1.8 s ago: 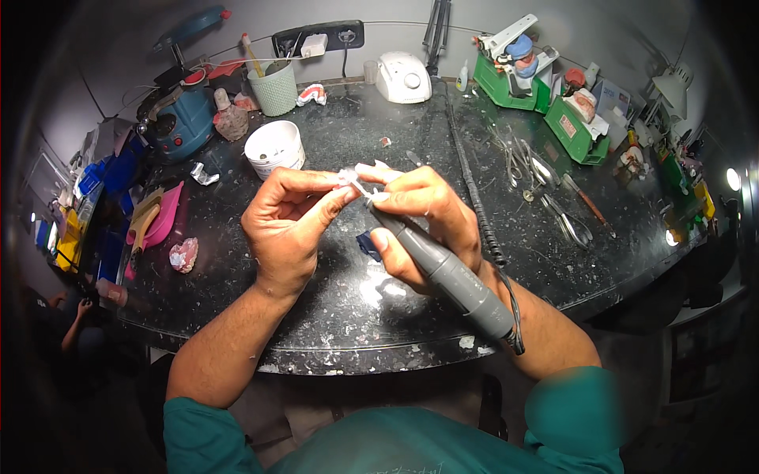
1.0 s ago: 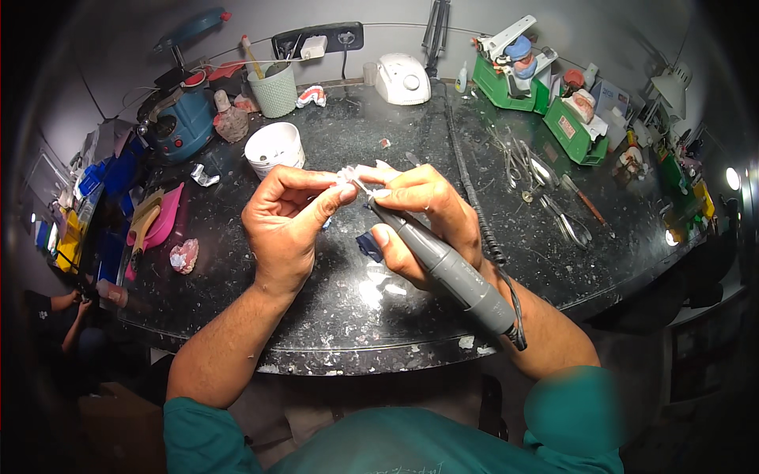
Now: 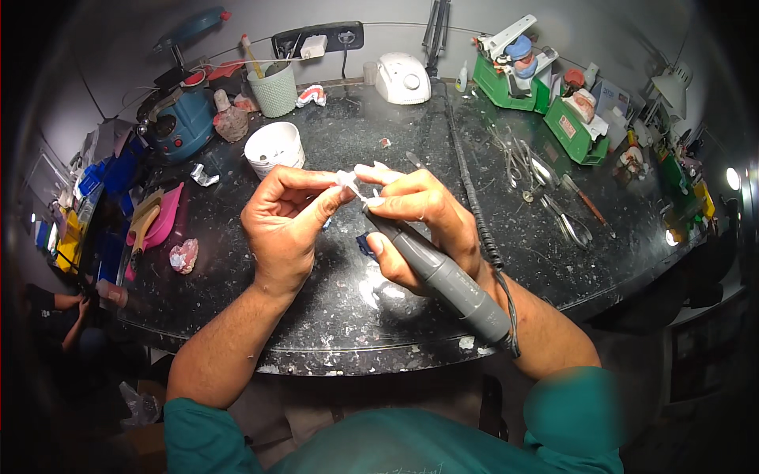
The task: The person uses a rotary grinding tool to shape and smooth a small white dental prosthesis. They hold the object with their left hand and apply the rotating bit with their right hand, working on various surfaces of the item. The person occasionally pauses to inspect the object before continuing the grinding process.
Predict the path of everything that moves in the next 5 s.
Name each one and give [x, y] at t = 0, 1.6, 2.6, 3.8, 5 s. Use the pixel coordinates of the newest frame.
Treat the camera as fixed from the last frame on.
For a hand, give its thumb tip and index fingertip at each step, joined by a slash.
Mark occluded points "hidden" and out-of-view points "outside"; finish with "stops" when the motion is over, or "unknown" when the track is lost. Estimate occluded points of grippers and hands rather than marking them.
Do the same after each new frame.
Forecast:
gray rotary grinding handpiece: [436, 271] [434, 267] [428, 273] [430, 271] [437, 240]
small pink and white dental prosthesis: [344, 181] [347, 178] hidden [344, 181] [362, 185]
right hand: [372, 236]/[379, 204] [375, 234]/[377, 201] [369, 238]/[375, 205] [367, 241]/[372, 208] [383, 201]/[385, 167]

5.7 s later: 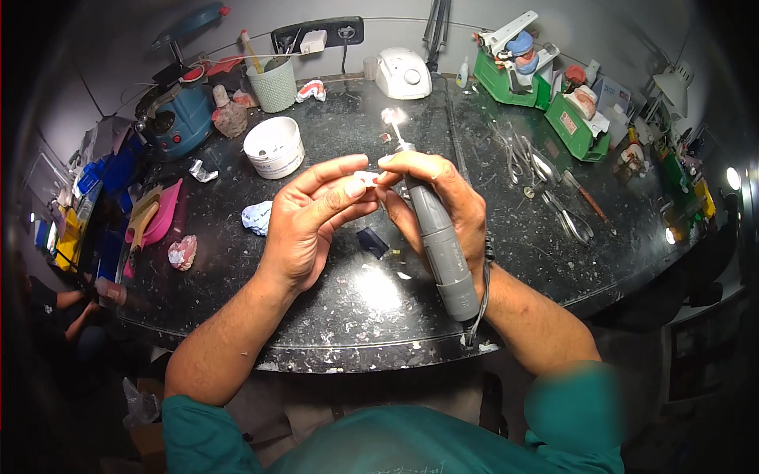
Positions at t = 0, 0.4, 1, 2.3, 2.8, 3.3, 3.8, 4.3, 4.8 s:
gray rotary grinding handpiece: [439, 237] [454, 232] [437, 251] [442, 234] [450, 234] [445, 251] [447, 249] [441, 254] [441, 256]
small pink and white dental prosthesis: [366, 180] [364, 174] [350, 172] [364, 180] [364, 182] [349, 171] [352, 170] [349, 174] [348, 176]
left hand: [351, 181]/[363, 169] [347, 179]/[358, 172] [339, 181]/[337, 171] [364, 196]/[368, 168] [361, 195]/[364, 170] [347, 185]/[344, 163] stops
right hand: [386, 196]/[389, 164] [393, 197]/[394, 159] [373, 223]/[381, 187] [385, 202]/[387, 168] [384, 197]/[389, 159] [378, 222]/[386, 189] [378, 219]/[390, 184] [373, 225]/[381, 188] [371, 228]/[376, 193]

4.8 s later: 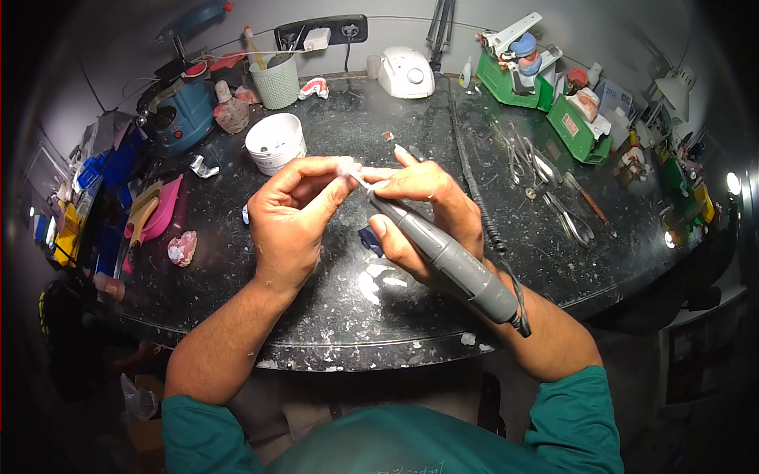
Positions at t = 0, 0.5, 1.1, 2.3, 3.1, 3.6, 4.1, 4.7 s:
gray rotary grinding handpiece: [444, 255] [441, 260] [439, 261] [473, 232] [440, 260] stops
left hand: [347, 182]/[346, 163] [346, 184]/[342, 167] [347, 182]/[337, 160] [356, 184]/[358, 169] [348, 182]/[343, 166] [350, 181]/[342, 174] [348, 179]/[344, 175] [345, 178]/[344, 181]
right hand: [374, 226]/[380, 191] [373, 228]/[378, 193] [378, 221]/[383, 189] [402, 188]/[404, 146] [374, 227]/[382, 196] [375, 229]/[383, 194] [380, 222]/[386, 188] [379, 223]/[382, 191]

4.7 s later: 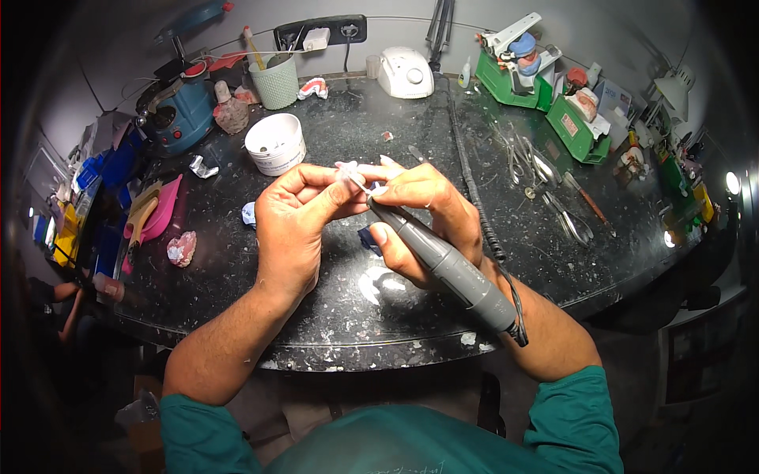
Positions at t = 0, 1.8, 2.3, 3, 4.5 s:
gray rotary grinding handpiece: [444, 261] [467, 224] [466, 229] [455, 261] [475, 230]
small pink and white dental prosthesis: [349, 173] [370, 181] [365, 174] [353, 184] [353, 169]
left hand: [345, 178]/[344, 181] [359, 189]/[377, 179] [344, 179]/[368, 158] [325, 179]/[363, 161] [331, 172]/[354, 149]
right hand: [379, 223]/[382, 192] [388, 188]/[393, 152] [396, 189]/[399, 148] [384, 236]/[384, 208] [408, 206]/[417, 168]

